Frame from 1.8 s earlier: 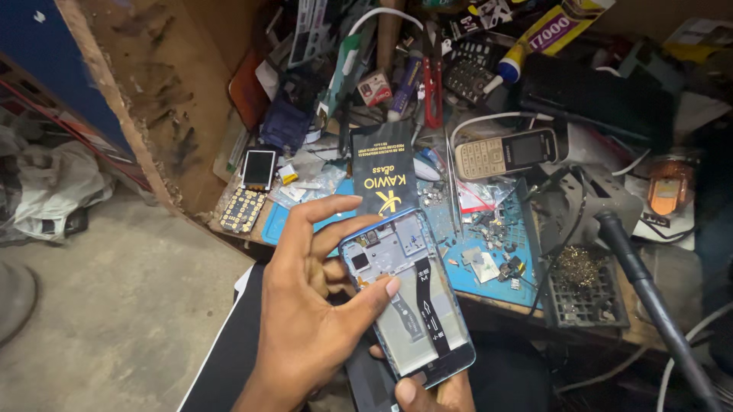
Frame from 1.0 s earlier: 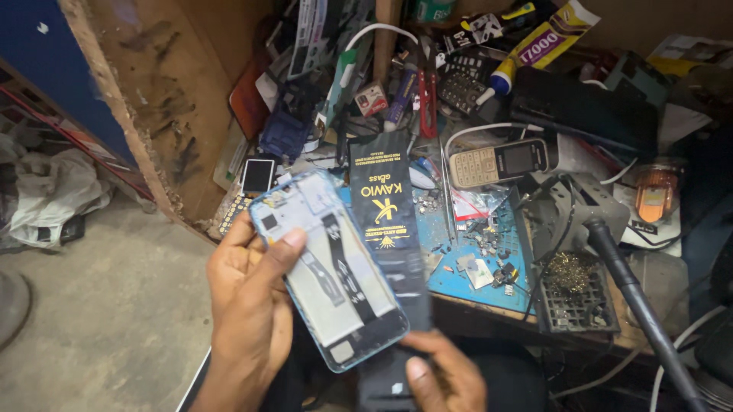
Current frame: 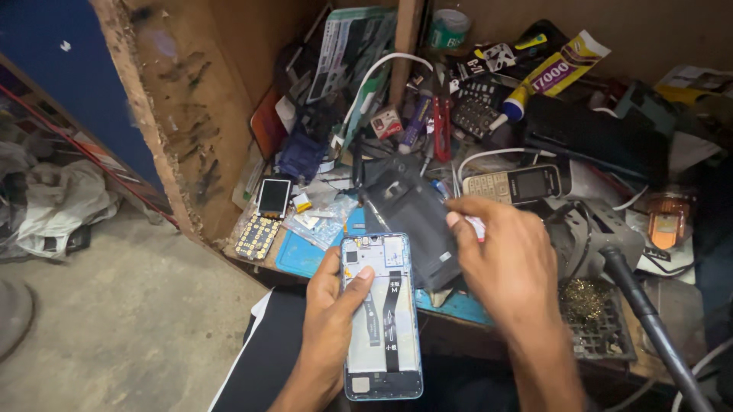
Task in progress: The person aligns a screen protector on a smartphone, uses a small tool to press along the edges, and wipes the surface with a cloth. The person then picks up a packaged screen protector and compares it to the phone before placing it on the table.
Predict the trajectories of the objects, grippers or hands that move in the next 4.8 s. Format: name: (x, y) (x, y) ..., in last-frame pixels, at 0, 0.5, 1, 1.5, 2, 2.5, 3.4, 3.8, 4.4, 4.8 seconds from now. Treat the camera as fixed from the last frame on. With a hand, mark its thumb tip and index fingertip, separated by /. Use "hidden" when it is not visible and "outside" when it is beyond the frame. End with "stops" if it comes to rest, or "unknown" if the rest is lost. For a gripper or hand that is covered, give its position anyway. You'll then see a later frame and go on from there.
blue smartphone with exposed internals: (381, 317) (381, 319) (383, 317) (384, 318) (383, 317) (383, 313) (334, 262) stops
dark gray phone back cover: (415, 227) (400, 240) stops
silver precision screwdriver: hidden hidden hidden (503, 156) (507, 269) (505, 299) (462, 326) (457, 325) (448, 331) (440, 335)
left hand: (372, 269)/(374, 249) (375, 272)/(375, 252) (377, 272)/(378, 258) (378, 275)/(380, 256) (380, 276)/(379, 255) (378, 275)/(375, 248) (337, 236)/(338, 206) (341, 236)/(341, 207) (339, 237)/(342, 210) (344, 240)/(345, 209)
right hand: (452, 216)/(453, 202) (431, 163)/(419, 151) (413, 160)/(426, 156) (496, 153)/(510, 160) (532, 261)/(515, 256) (488, 299)/(495, 277) (440, 319)/(451, 312) (434, 319)/(446, 311) (417, 320)/(433, 315) (411, 315)/(423, 311)

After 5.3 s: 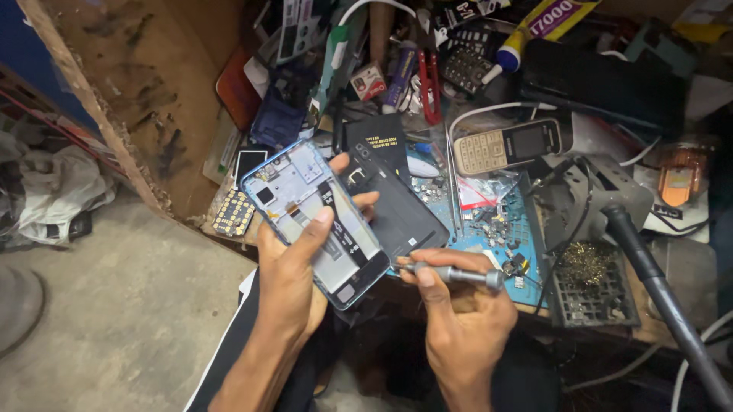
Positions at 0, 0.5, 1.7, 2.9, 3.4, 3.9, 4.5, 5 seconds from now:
blue smartphone with exposed internals: (316, 224) (320, 230) (323, 233) (343, 251) (386, 302) (384, 309) (372, 305) (405, 298)
silver precision screwdriver: (447, 274) (448, 320) (412, 302) (446, 285) (490, 262) (449, 289) (475, 268) (594, 327)
left hand: (331, 209)/(326, 166) (324, 209)/(324, 173) (339, 219)/(340, 182) (341, 213)/(330, 152) (395, 253)/(394, 211) (388, 261)/(382, 222) (393, 257)/(392, 216) (395, 319)/(412, 285)
right hand: (421, 269)/(429, 258) (414, 308)/(428, 296) (381, 274)/(386, 276) (410, 272)/(419, 261) (461, 253)/(477, 243) (417, 268)/(426, 256) (444, 256)/(456, 250) (605, 313)/(582, 285)

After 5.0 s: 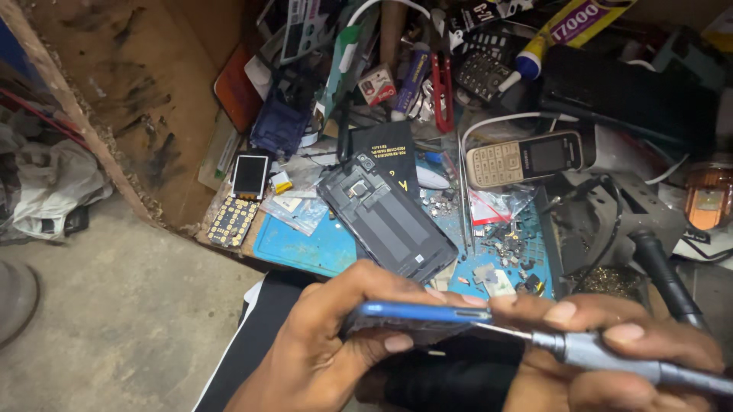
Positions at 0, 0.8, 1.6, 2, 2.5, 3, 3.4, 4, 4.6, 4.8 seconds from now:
blue smartphone with exposed internals: (415, 320) (411, 358) (379, 287) (376, 284) (375, 285) (368, 276) (362, 268) (386, 300) (393, 292) (395, 299)
silver precision screwdriver: (613, 358) (591, 395) (521, 374) (511, 378) (499, 383) (453, 381) (392, 368) (457, 382) (506, 287) (421, 308)
left hand: (403, 342)/(423, 307) (380, 389)/(424, 343) (395, 314)/(397, 304) (401, 310)/(389, 304) (396, 316)/(380, 303) (387, 310)/(372, 283) (359, 297)/(372, 254) (363, 300)/(375, 267) (353, 238)/(344, 198) (362, 217)/(360, 187)
right hand: (626, 344)/(600, 312) (639, 384)/(574, 365) (522, 401)/(526, 369) (508, 368)/(501, 378) (498, 392)/(497, 379) (452, 383)/(447, 365) (400, 387)/(401, 381) (506, 394)/(476, 370) (503, 282)/(478, 265) (455, 326)/(408, 276)

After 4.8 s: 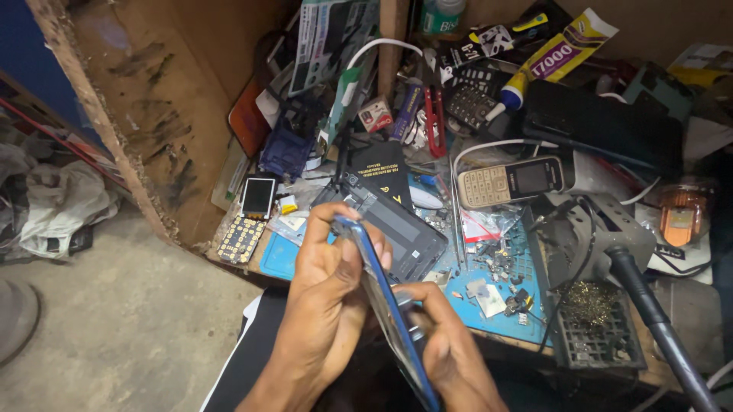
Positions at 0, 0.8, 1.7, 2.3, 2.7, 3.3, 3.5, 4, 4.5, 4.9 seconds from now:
blue smartphone with exposed internals: (387, 311) (398, 291) (388, 297) (395, 297) (392, 302) (385, 318) (388, 317) (372, 296) (390, 256) (394, 252)
silver precision screwdriver: (412, 320) (426, 320) (426, 325) (422, 328) (416, 335) (404, 346) (407, 347) (498, 307) (521, 331) (413, 258)
left hand: (356, 236)/(355, 209) (363, 248)/(365, 233) (342, 243)/(324, 224) (358, 253)/(347, 242) (384, 280)/(376, 241) (389, 292)/(366, 252) (391, 281)/(372, 245) (334, 236)/(322, 219) (340, 231)/(348, 205) (344, 236)/(352, 211)
right hand: (442, 335)/(401, 291) (370, 359)/(421, 265) (361, 361)/(421, 266) (365, 360)/(414, 266) (382, 380)/(405, 279) (388, 407)/(380, 302) (391, 399)/(374, 301) (484, 314)/(439, 305) (518, 313)/(479, 302) (374, 258)/(377, 237)

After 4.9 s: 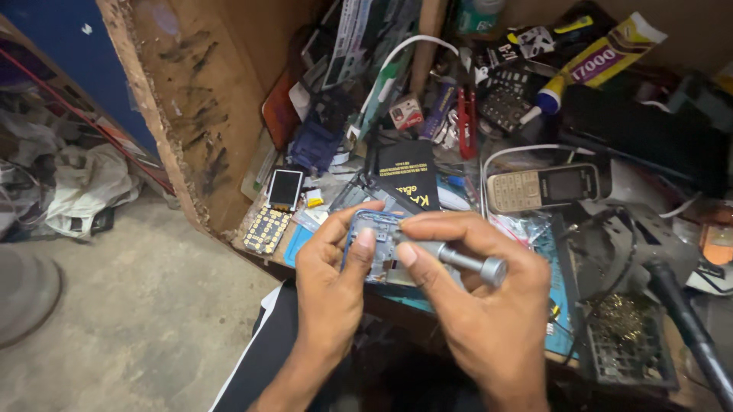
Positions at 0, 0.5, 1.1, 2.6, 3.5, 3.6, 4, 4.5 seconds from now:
blue smartphone with exposed internals: (421, 247) (421, 249) (420, 249) (424, 262) (437, 255) (437, 255) (417, 254) (411, 242)
silver precision screwdriver: (447, 254) (403, 283) (389, 279) (391, 288) (425, 263) (444, 261) (459, 272) (514, 269)
left hand: (373, 228)/(381, 204) (369, 238)/(371, 206) (363, 241)/(344, 214) (352, 238)/(346, 221) (383, 242)/(366, 211) (385, 242)/(371, 208) (378, 226)/(367, 202) (362, 218)/(360, 199)
right hand: (407, 252)/(410, 231) (371, 268)/(382, 249) (362, 259)/(369, 243) (367, 269)/(373, 257) (393, 251)/(402, 236) (418, 248)/(421, 235) (434, 252)/(440, 244) (453, 250)/(472, 217)

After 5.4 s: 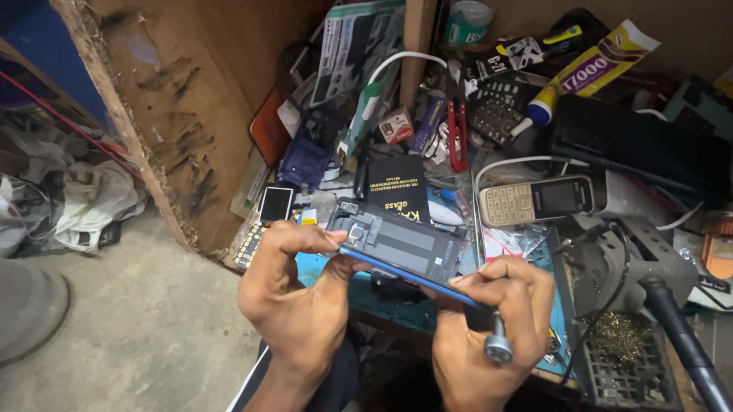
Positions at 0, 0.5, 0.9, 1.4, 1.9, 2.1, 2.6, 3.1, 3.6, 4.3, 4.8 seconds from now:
blue smartphone with exposed internals: (407, 277) (420, 281) (422, 282) (419, 278) (419, 278) (420, 279) (421, 280) (417, 281) (409, 281) (409, 285) (395, 285)
silver precision screwdriver: (498, 330) (508, 338) (506, 336) (508, 334) (508, 334) (509, 332) (508, 333) (507, 326) (507, 309) hidden hidden
left hand: (361, 244)/(329, 240) (373, 257)/(344, 243) (352, 258)/(344, 243) (349, 260)/(347, 241) (349, 266)/(348, 245) (351, 264)/(349, 246) (364, 256)/(349, 241) (354, 254)/(343, 238) (356, 252)/(344, 233) (364, 251)/(351, 234) (375, 277)/(355, 252)
right hand: (441, 284)/(465, 291) (455, 285)/(475, 298) (460, 282)/(478, 295) (455, 283)/(481, 297) (460, 284)/(483, 298) (461, 281)/(484, 296) (463, 281)/(486, 299) (465, 289)/(481, 300) (448, 311)/(472, 307) (462, 307)/(470, 298) (450, 309)/(462, 306)

